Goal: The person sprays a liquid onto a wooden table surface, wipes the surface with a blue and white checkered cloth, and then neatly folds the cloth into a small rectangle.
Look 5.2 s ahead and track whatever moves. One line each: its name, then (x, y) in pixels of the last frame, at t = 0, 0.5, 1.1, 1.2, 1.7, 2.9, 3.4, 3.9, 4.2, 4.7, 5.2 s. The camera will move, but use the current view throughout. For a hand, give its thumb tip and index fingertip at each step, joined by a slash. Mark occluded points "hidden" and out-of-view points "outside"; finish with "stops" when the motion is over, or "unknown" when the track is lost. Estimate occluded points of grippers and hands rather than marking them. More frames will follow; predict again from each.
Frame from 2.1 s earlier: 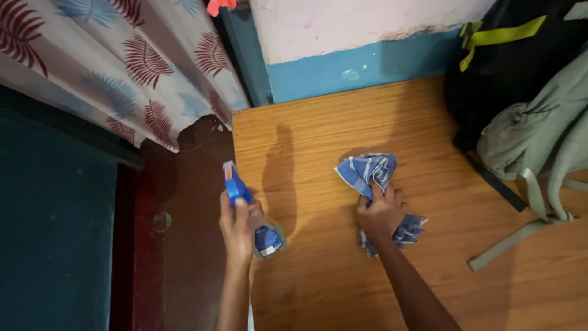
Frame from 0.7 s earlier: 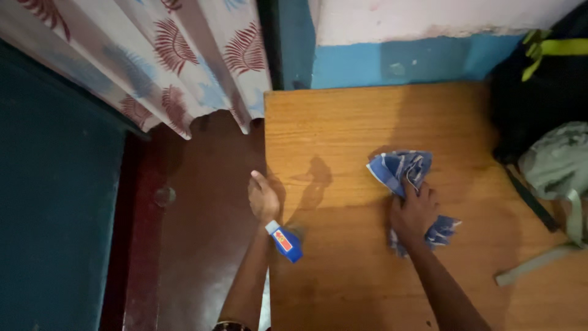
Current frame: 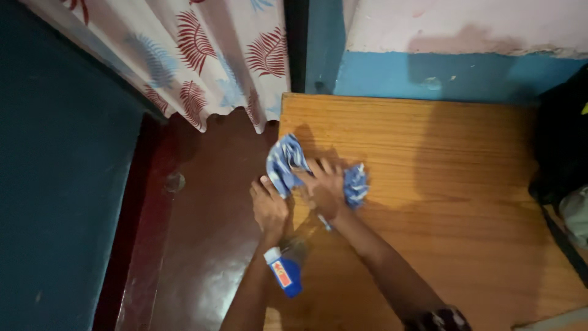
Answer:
blue and white checkered cloth: (312, 177) (376, 123) (327, 190) (309, 181) (304, 106) (441, 131) (333, 185) (427, 148) (405, 208) (460, 289) (386, 322)
left hand: (267, 177)/(259, 176) (274, 172)/(249, 179) (269, 173)/(264, 178) (273, 177)/(265, 178) (273, 180)/(274, 185) (274, 171)/(261, 182) (269, 173)/(263, 186) (268, 171)/(267, 177) (267, 171)/(266, 176) (285, 258)/(274, 227) (301, 272)/(284, 243)
right hand: (302, 186)/(294, 169) (362, 128)/(366, 110) (326, 201)/(319, 177) (302, 194)/(295, 173) (289, 115)/(287, 93) (427, 127)/(435, 109) (325, 183)/(328, 172) (412, 148)/(422, 132) (393, 216)/(400, 187) (443, 282)/(460, 263) (389, 302)/(373, 292)

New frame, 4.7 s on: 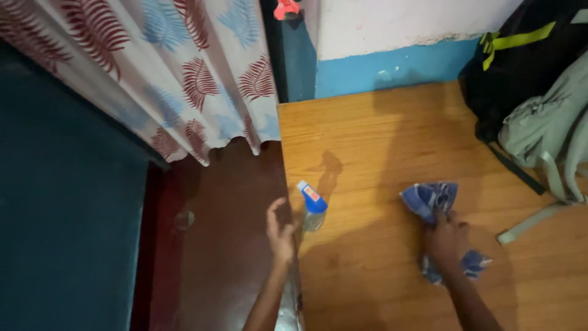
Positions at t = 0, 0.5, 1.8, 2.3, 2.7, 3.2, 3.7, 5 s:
clear spray bottle with blue nozzle: (314, 209) (298, 211) (235, 222) (262, 193) (253, 221) (245, 227) (309, 251) (315, 178)
blue and white checkered cloth: (441, 226) (386, 256) (298, 195) (304, 129) (298, 111) (299, 182) (362, 246) (395, 175)
left hand: (296, 222)/(283, 200) (311, 214)/(294, 198) (250, 226)/(240, 212) (274, 201)/(269, 187) (265, 230)/(259, 212) (261, 226)/(243, 208) (324, 242)/(302, 222) (328, 194)/(307, 168)
right hand: (427, 225)/(436, 206) (384, 236)/(372, 237) (296, 204)/(282, 192) (297, 141)/(290, 123) (289, 122)/(285, 104) (299, 193)/(290, 179) (361, 261)/(346, 243) (385, 180)/(386, 161)

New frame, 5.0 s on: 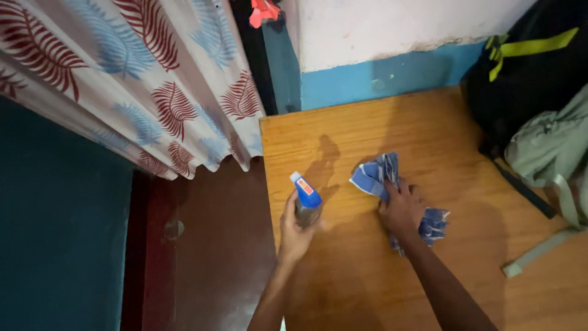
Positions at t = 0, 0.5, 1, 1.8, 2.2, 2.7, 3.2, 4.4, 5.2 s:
blue and white checkered cloth: (395, 198) (390, 174) (304, 147) (389, 122) (409, 147) (399, 267) (387, 215) (416, 136) (397, 266)
left hand: (322, 221)/(300, 191) (302, 177)/(284, 155) (309, 180)/(279, 157) (302, 181)/(274, 155) (304, 181)/(279, 153) (311, 179)/(285, 148) (307, 187)/(284, 160) (308, 177)/(282, 152) (273, 224)/(259, 213)
right hand: (384, 202)/(386, 182) (382, 181)/(381, 161) (297, 151)/(288, 143) (380, 127)/(375, 109) (402, 154)/(398, 133) (397, 286)/(386, 254) (386, 230)/(375, 206) (407, 138)/(407, 121) (392, 276)/(385, 254)

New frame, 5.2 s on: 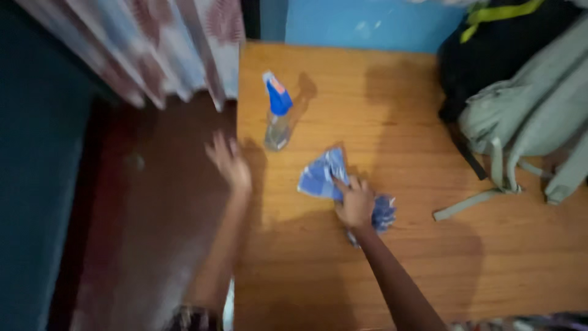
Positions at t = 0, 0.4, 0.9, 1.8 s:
blue and white checkered cloth: (344, 191) (340, 235) (329, 234) (404, 239)
left hand: (233, 140)/(220, 130) (298, 219)/(309, 211) (315, 239)/(307, 218) (395, 240)/(361, 203)
right hand: (338, 200)/(335, 181) (358, 212)/(323, 212) (353, 222)/(341, 215) (446, 219)/(410, 203)

